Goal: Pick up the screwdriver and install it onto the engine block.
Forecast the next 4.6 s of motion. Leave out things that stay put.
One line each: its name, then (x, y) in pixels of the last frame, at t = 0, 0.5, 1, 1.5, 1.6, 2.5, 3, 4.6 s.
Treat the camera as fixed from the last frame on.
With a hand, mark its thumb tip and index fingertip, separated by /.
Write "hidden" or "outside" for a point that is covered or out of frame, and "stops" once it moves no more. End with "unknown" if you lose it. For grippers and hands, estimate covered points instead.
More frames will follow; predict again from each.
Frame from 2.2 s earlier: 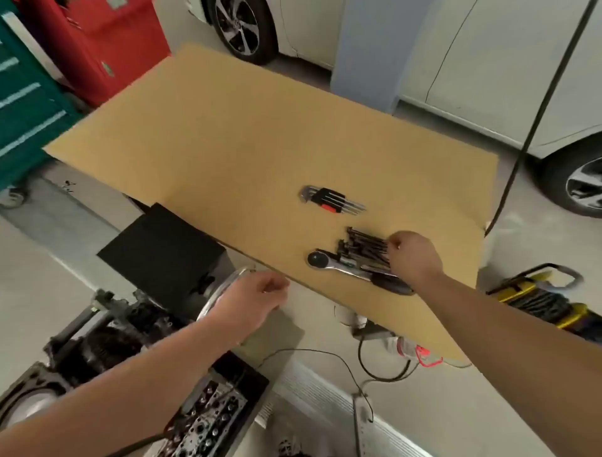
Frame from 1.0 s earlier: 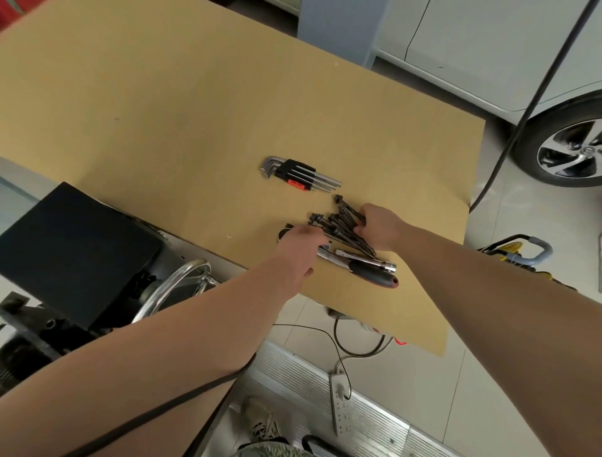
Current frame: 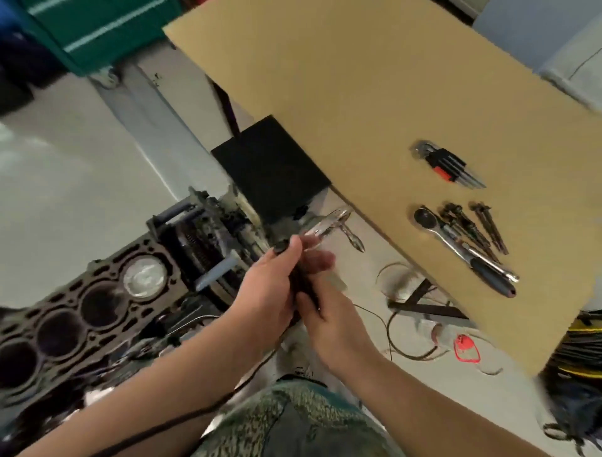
gray metal cylinder head: (238, 329) (238, 329) (238, 329) (238, 329) (238, 329) (237, 331) (236, 339) (87, 422)
small bunch of long dark bolts: (297, 273) outside (162, 433) (176, 374) (178, 371) (174, 366) (171, 362) hidden
left hand: (293, 240)/(315, 243) (81, 453)/outside (158, 417)/(164, 417) (167, 357)/(170, 363) (173, 354)/(178, 362) (186, 347)/(191, 346) (178, 357)/(184, 359) outside
right hand: (297, 293)/(289, 262) outside (280, 345)/(283, 350) (263, 316)/(272, 302) (264, 312)/(274, 299) (259, 310)/(279, 307) (259, 316)/(280, 313) (138, 383)/(228, 333)

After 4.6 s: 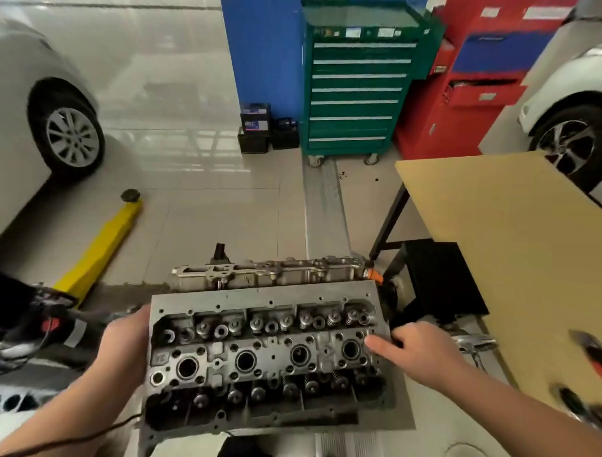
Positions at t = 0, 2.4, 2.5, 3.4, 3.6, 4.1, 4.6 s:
gray metal cylinder head: (271, 353) (263, 284) (256, 280) stops
small bunch of long dark bolts: hidden hidden (110, 340) (203, 277) (189, 263) (172, 239) (173, 243)
right hand: (365, 344)/(403, 358) (314, 261)/(331, 250) (281, 264)/(285, 252) (336, 239)/(336, 227) (331, 246)/(330, 236) (329, 246)/(328, 240) (325, 243)/(326, 235)

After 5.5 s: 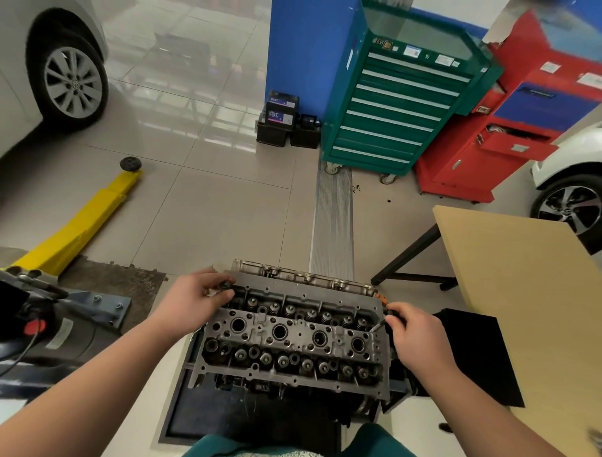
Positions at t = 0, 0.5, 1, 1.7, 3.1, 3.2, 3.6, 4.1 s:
gray metal cylinder head: (298, 334) (297, 333) (298, 333) (294, 334) (314, 343) (254, 345) hidden hidden
left hand: (230, 290)/(234, 280) (228, 300)/(227, 283) (229, 300)/(232, 286) (229, 301)/(230, 298) unknown
right hand: (389, 314)/(389, 302) (389, 318)/(389, 305) (379, 320)/(380, 314) (374, 319)/(381, 348) (386, 337)/(400, 371) (388, 336)/(402, 369) unknown

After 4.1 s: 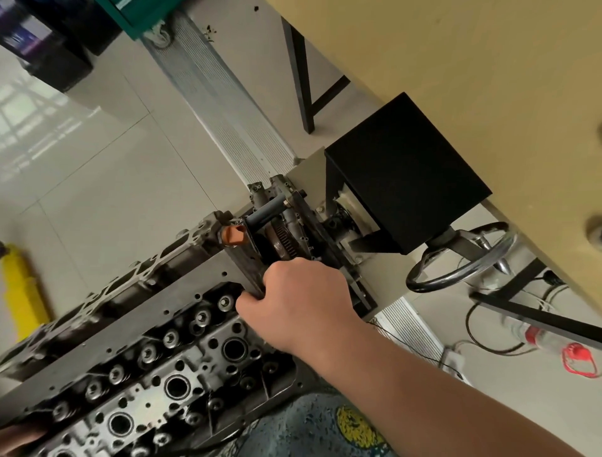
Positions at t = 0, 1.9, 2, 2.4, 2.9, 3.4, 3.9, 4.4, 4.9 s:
gray metal cylinder head: hidden (124, 378) (156, 369) (112, 398) outside outside outside outside outside

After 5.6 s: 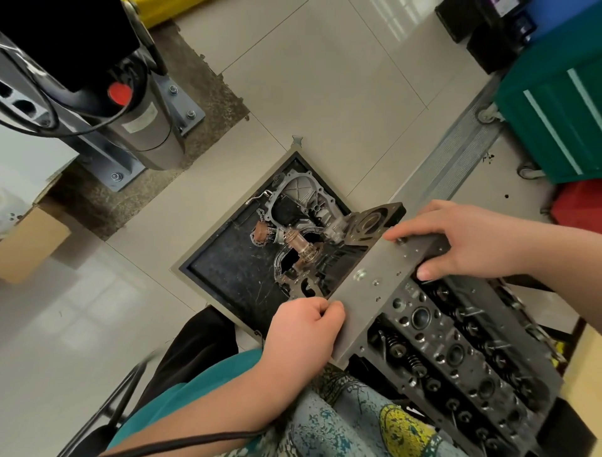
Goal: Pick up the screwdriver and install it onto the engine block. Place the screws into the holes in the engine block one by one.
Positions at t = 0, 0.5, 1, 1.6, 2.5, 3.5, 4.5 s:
left hand: (336, 299)/(317, 329) (349, 296)/(320, 317) outside outside outside outside outside
right hand: (417, 279)/(382, 234) (470, 314)/(472, 268) outside outside outside outside outside

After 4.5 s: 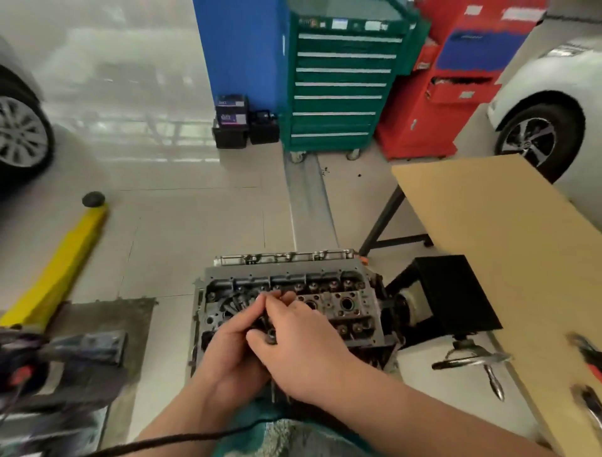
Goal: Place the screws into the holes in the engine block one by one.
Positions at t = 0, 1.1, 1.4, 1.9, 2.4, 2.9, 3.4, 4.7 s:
large bunch of long dark bolts: (241, 311) (238, 320) (227, 324) (239, 314) (218, 313) (193, 328) (177, 332) (159, 326)
long dark bolt: hidden hidden hidden (264, 318) (300, 276) (295, 283) hidden hidden
left hand: (267, 298)/(290, 297) (246, 297)/(236, 287) (237, 308)/(226, 290) (248, 309)/(243, 284) (231, 303)/(228, 280) (205, 320)/(201, 292) (190, 322)/(183, 297) (176, 305)/(180, 289)
right hand: (250, 325)/(261, 301) (333, 280)/(333, 283) (325, 277)/(329, 281) (258, 301)/(259, 294) (292, 282)/(291, 279) (294, 283)/(289, 279) (287, 286)/(282, 271) (252, 271)/(244, 269)

